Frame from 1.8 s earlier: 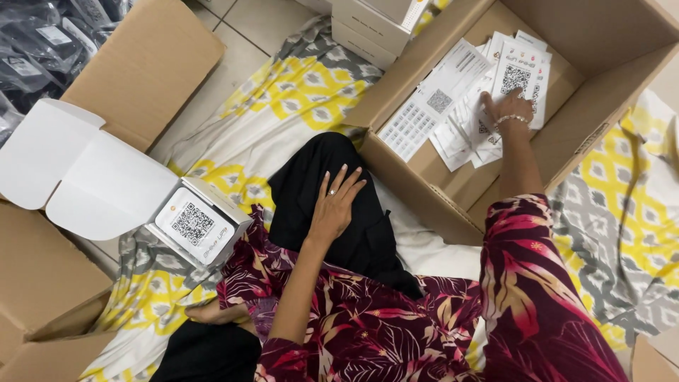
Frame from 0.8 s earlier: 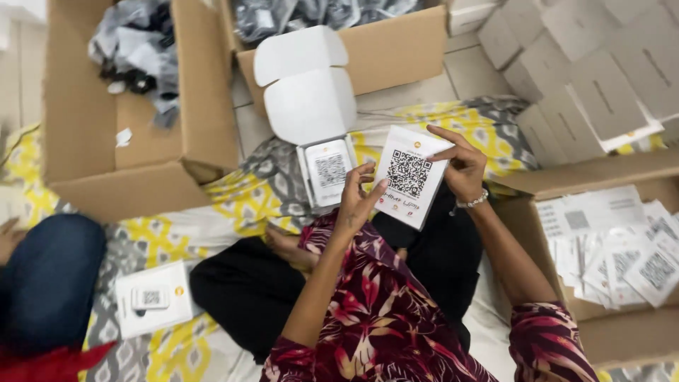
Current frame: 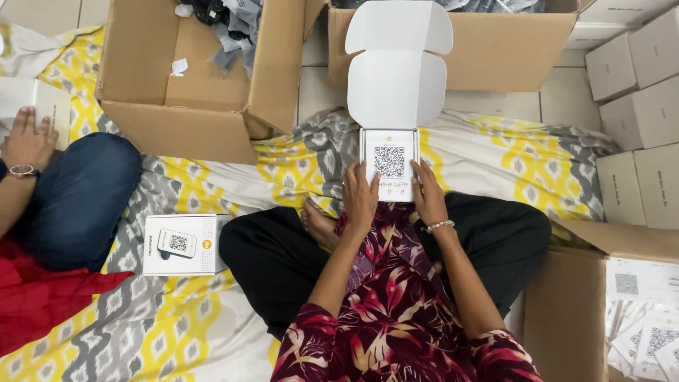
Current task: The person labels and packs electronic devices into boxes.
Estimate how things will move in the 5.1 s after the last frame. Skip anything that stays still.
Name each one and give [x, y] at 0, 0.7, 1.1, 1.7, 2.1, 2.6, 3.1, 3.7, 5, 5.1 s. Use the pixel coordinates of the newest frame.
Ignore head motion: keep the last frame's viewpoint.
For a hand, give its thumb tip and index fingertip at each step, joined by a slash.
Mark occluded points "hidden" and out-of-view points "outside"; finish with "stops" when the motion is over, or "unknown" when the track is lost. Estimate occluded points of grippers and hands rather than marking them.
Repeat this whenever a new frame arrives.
white product box: [389, 167] [387, 162] [392, 164] [391, 166] [390, 162] [389, 163] [389, 166] [387, 169] [386, 151] [388, 151]
left hand: [380, 175]/[362, 163] [357, 124]/[345, 110] [366, 159]/[360, 150] [363, 185]/[345, 147] [394, 200]/[362, 164] [386, 192]/[378, 179] [349, 207]/[342, 183] [368, 182]/[358, 166] [356, 137]/[357, 118] [358, 145]/[363, 127]
right hand: [413, 178]/[413, 159] [432, 112]/[440, 118] [417, 161]/[424, 159] [448, 156]/[442, 145] [439, 107]/[422, 122] [407, 133]/[410, 144] [392, 181]/[391, 165] [393, 185]/[423, 155] [422, 149]/[424, 151] [421, 153]/[425, 152]

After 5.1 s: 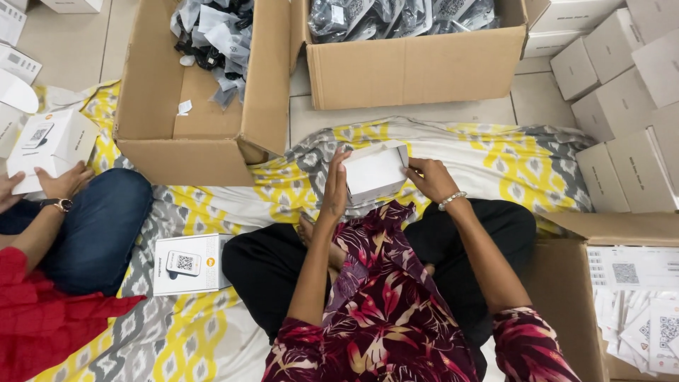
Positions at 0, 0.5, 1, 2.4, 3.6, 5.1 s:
white product box: [375, 173] [378, 175] [380, 186] [578, 15] hidden hidden
left hand: [343, 168]/[348, 152] [362, 207]/[359, 182] [362, 216]/[363, 192] [427, 231]/[427, 216] [425, 241]/[425, 226] [264, 231]/[261, 220]
right hand: [403, 171]/[407, 170] [405, 195]/[392, 160] [403, 203]/[391, 156] [579, 52]/[561, 52] outside [283, 194]/[281, 185]

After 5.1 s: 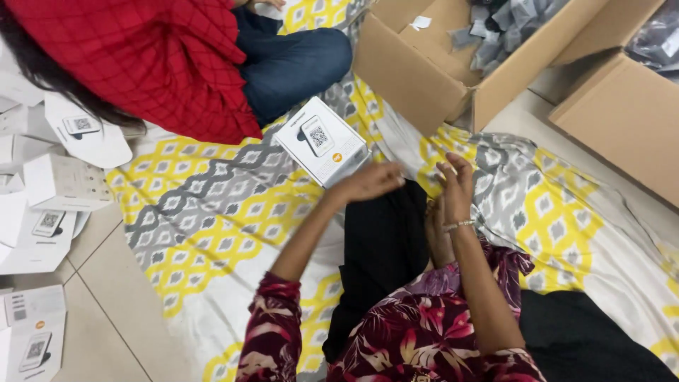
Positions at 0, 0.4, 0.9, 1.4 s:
white product box: [321, 141] [332, 150] [393, 151] [538, 229]
left hand: [399, 180]/[402, 169] [308, 111]/[300, 127] [361, 127]/[354, 119] [506, 258]/[496, 246]
right hand: [442, 166]/[445, 156] [357, 185]/[358, 172] [420, 182]/[411, 173] [583, 228]/[596, 210]

